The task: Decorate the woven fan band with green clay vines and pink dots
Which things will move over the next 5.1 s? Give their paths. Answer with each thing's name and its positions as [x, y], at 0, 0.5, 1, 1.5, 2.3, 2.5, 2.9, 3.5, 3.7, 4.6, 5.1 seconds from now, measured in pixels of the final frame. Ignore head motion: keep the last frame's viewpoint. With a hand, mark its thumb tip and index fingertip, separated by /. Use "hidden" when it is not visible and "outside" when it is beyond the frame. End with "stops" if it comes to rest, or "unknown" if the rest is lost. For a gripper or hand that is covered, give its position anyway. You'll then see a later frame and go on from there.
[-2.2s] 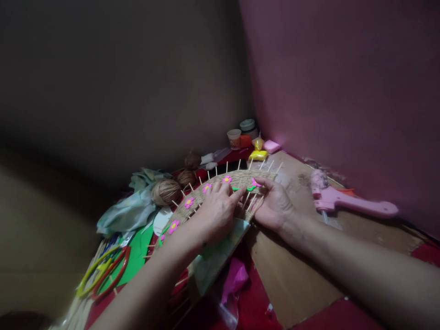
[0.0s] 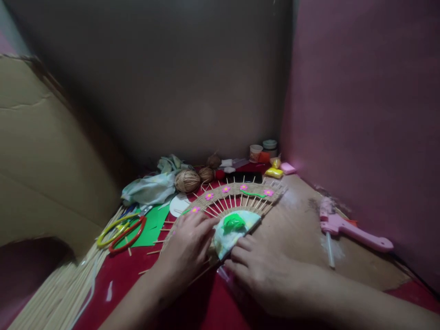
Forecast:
plastic bag of bright pink clay: [230, 278] [243, 265] [246, 257] [249, 253] [249, 259] [250, 262] [252, 265] [242, 265] [242, 269] [247, 265] [247, 265]
tiny pink clay piece: hidden hidden hidden hidden hidden hidden hidden hidden [236, 245] [239, 240] [241, 237]
left hand: [212, 230]/[224, 223] [218, 233]/[222, 233] [237, 258]/[243, 260] [239, 261]/[244, 266] [240, 257]/[247, 255] [241, 261]/[249, 259] [244, 263]/[249, 265] [236, 255]/[237, 258] [237, 246]/[239, 253] [230, 231]/[234, 234] [240, 237]/[242, 239]
right hand: [236, 284]/[221, 277] [248, 272]/[236, 268] [250, 256]/[235, 251] [251, 250]/[239, 249] [249, 258]/[236, 260] [247, 260]/[242, 272] [249, 262]/[245, 275] [245, 258]/[243, 266] [244, 261]/[238, 264] [235, 222]/[229, 221] [239, 220]/[237, 226]

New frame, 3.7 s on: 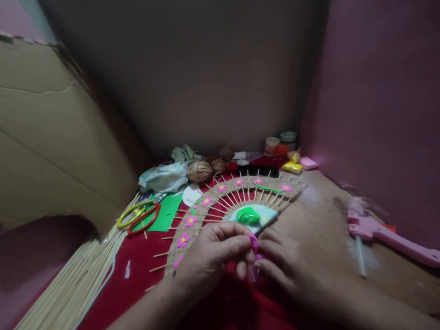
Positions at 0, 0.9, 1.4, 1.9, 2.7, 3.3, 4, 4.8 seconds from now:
plastic bag of bright pink clay: [256, 264] [265, 260] stops
tiny pink clay piece: [253, 239] [257, 234] [258, 231] [261, 214] [260, 215] [260, 216] [272, 199] [281, 186]
left hand: [255, 240]/[256, 247] [246, 224]/[250, 227] [258, 231]/[260, 233] [262, 219]/[266, 218] [263, 242]/[271, 210] [257, 236]/[263, 214] [256, 234]/[264, 230] [249, 229]/[259, 225]
right hand: [259, 256]/[253, 258] [253, 214]/[246, 213] [257, 213]/[254, 219] [259, 210]/[258, 224] [255, 228]/[253, 225] [259, 212]/[256, 225] [258, 222]/[262, 238] [278, 179]/[279, 176]

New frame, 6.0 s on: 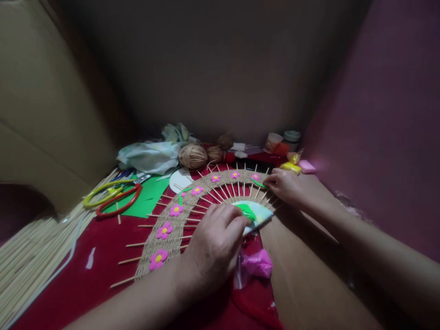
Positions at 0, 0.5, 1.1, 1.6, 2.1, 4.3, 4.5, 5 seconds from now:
plastic bag of bright pink clay: [256, 265] [256, 265] [256, 265] [256, 265] [252, 266] [264, 261] [251, 264] [267, 253]
left hand: [243, 227]/[252, 227] [243, 228]/[254, 228] [245, 229]/[252, 228] [246, 231]/[253, 229] [241, 227]/[251, 225] [269, 250]/[273, 254] [262, 235]/[266, 234] [271, 250]/[267, 257]
right hand: [270, 182]/[264, 185] [283, 189]/[267, 188] [283, 190]/[266, 188] [282, 191]/[266, 190] [263, 277]/[249, 264] [262, 266]/[245, 258] [254, 269]/[242, 261] [277, 256]/[260, 238]

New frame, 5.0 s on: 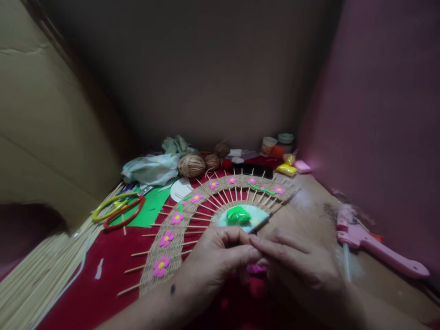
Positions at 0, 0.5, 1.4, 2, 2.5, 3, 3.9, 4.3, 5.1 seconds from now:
left hand: [262, 250]/[259, 257] [262, 240]/[258, 255] [264, 271]/[273, 279] [265, 268]/[273, 273] [266, 270]/[275, 273] [265, 272]/[272, 272] [266, 277]/[267, 287] [264, 278]/[261, 287] [268, 281]/[262, 290]
right hand: [266, 255]/[248, 237] [265, 240]/[265, 241] [267, 227]/[259, 225] [266, 232]/[260, 231] [267, 226]/[260, 231] [266, 233]/[265, 236] [268, 173]/[269, 174] [264, 182]/[265, 178] [275, 185]/[269, 184]

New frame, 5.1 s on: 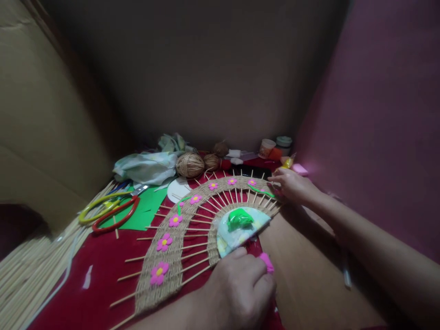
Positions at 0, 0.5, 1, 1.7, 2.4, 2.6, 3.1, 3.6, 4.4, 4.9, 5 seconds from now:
plastic bag of bright pink clay: [266, 263] [266, 263] [266, 263] [257, 278] [266, 247] [267, 253] hidden hidden hidden [298, 236] [298, 236]
left hand: [274, 286]/[266, 295] [270, 285]/[267, 294] [275, 287]/[271, 296] [248, 239]/[256, 238] [262, 253]/[259, 249] [253, 257]/[262, 239] [252, 278]/[264, 251] [225, 226]/[237, 221] [231, 232]/[229, 226] [235, 240]/[240, 227] [234, 238]/[238, 220]
right hand: [274, 187]/[269, 187] [275, 189]/[275, 196] unknown

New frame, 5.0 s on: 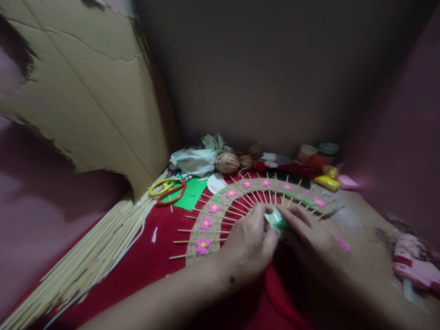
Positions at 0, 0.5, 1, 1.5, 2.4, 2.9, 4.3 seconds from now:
plastic bag of green clay: [276, 222] [278, 224] [276, 230] [284, 231] [283, 240] [288, 238] [292, 287]
left hand: [270, 231]/[274, 216] [267, 224]/[275, 223] [272, 233]/[277, 242] [273, 233]/[278, 242] [272, 243]/[275, 245] [273, 239]/[279, 245] [270, 225]/[268, 220]
right hand: [286, 227]/[272, 207] [285, 229]/[274, 207] [283, 235]/[270, 212] [284, 237]/[275, 206] [280, 247]/[267, 211] [282, 242]/[268, 208] [319, 250]/[304, 237]

